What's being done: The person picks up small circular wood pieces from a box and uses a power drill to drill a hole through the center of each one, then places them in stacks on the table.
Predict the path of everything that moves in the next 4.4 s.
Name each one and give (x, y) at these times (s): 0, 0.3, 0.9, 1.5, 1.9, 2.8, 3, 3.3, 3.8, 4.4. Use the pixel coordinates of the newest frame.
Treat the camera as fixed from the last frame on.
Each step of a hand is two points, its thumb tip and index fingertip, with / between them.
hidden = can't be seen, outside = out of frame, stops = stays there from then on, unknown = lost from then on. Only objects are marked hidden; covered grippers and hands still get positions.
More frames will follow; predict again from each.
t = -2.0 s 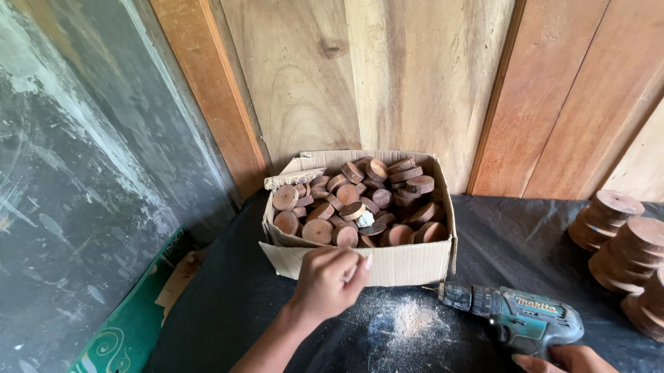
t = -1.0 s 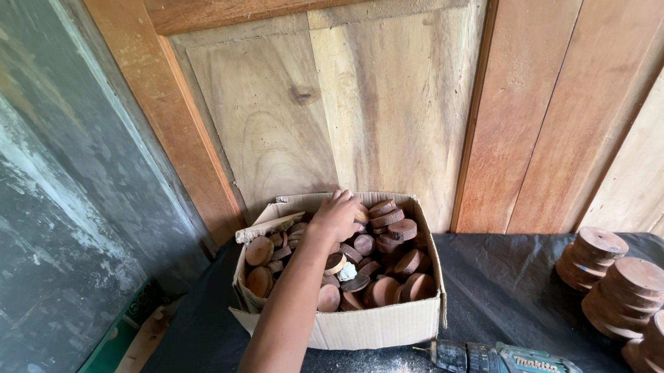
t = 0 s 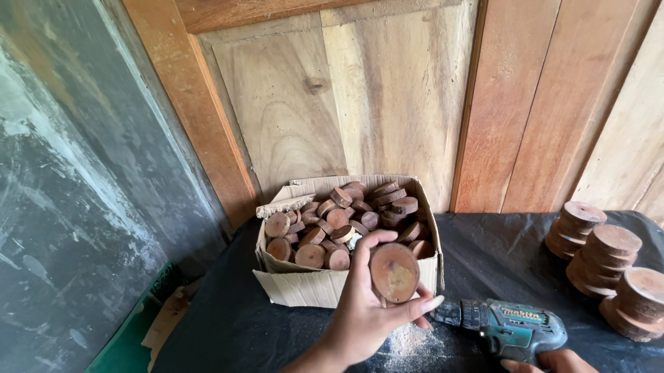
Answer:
small round wood slice: (394, 273) (402, 308) (409, 314) (403, 315) (399, 312) (407, 305) (400, 310) (399, 313) (408, 315) (410, 315)
teal Makita cordless drill: (516, 326) (516, 326) (519, 331) (517, 327) (560, 318) (544, 311) (532, 316) (530, 315) (530, 322) (529, 323)
left hand: (433, 305)/(399, 242) (393, 298)/(399, 270) (398, 308)/(415, 291) (385, 303)/(415, 309) (381, 299)/(412, 297) (392, 289)/(420, 321) (384, 292)/(415, 311) (383, 293)/(409, 332) (391, 301)/(400, 284) (405, 303)/(419, 307)
right hand: (534, 355)/(552, 372) (505, 358)/outside (515, 357)/outside (515, 349)/(510, 360) (590, 338)/outside (540, 352)/(493, 337) (534, 352)/(485, 343) (531, 336)/(491, 347) (530, 342)/(495, 351) (530, 352)/(491, 347)

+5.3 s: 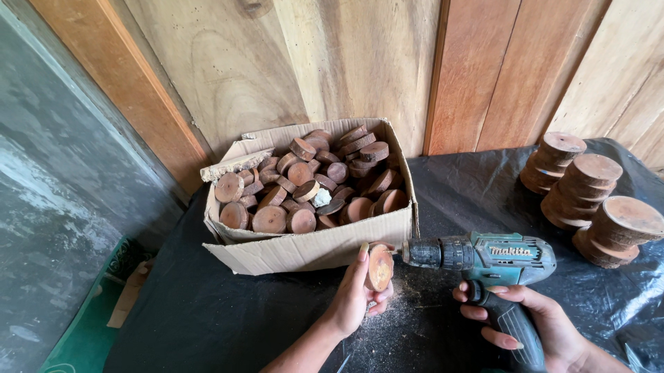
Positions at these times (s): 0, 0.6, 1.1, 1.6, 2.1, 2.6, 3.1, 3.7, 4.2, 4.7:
left hand: (363, 251)/(391, 271) (363, 252)/(389, 271) (366, 251)/(391, 266) (359, 254)/(388, 259) (362, 257)/(387, 248) (365, 260)/(387, 254) (368, 261)/(386, 271) (367, 260)/(387, 269) (369, 260)/(386, 269) (362, 256)/(387, 282)
right hand: (492, 292)/(464, 296) (490, 297)/(463, 293) (494, 305)/(467, 297) (492, 304)/(466, 299) (494, 309)/(464, 294) (493, 306)/(461, 293) (491, 287)/(464, 293) (492, 289)/(465, 296) (491, 297)/(465, 296) (493, 300)/(463, 295)

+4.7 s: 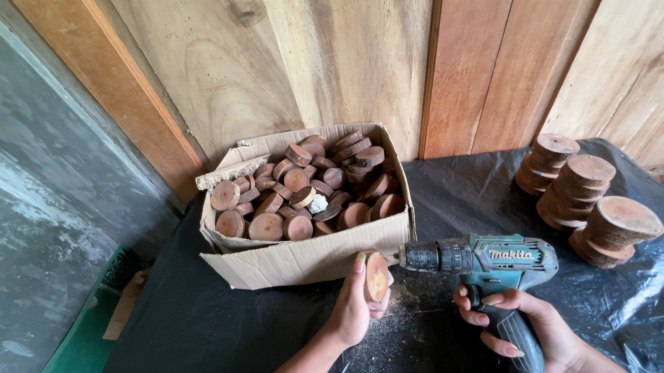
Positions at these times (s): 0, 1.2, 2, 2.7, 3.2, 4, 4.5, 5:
left hand: (359, 261)/(385, 287) (363, 261)/(385, 268) (370, 268)/(381, 275) (370, 269)/(381, 275) (368, 270)/(380, 276) (370, 272)/(381, 274) (373, 272)/(381, 274) (377, 273)/(382, 276)

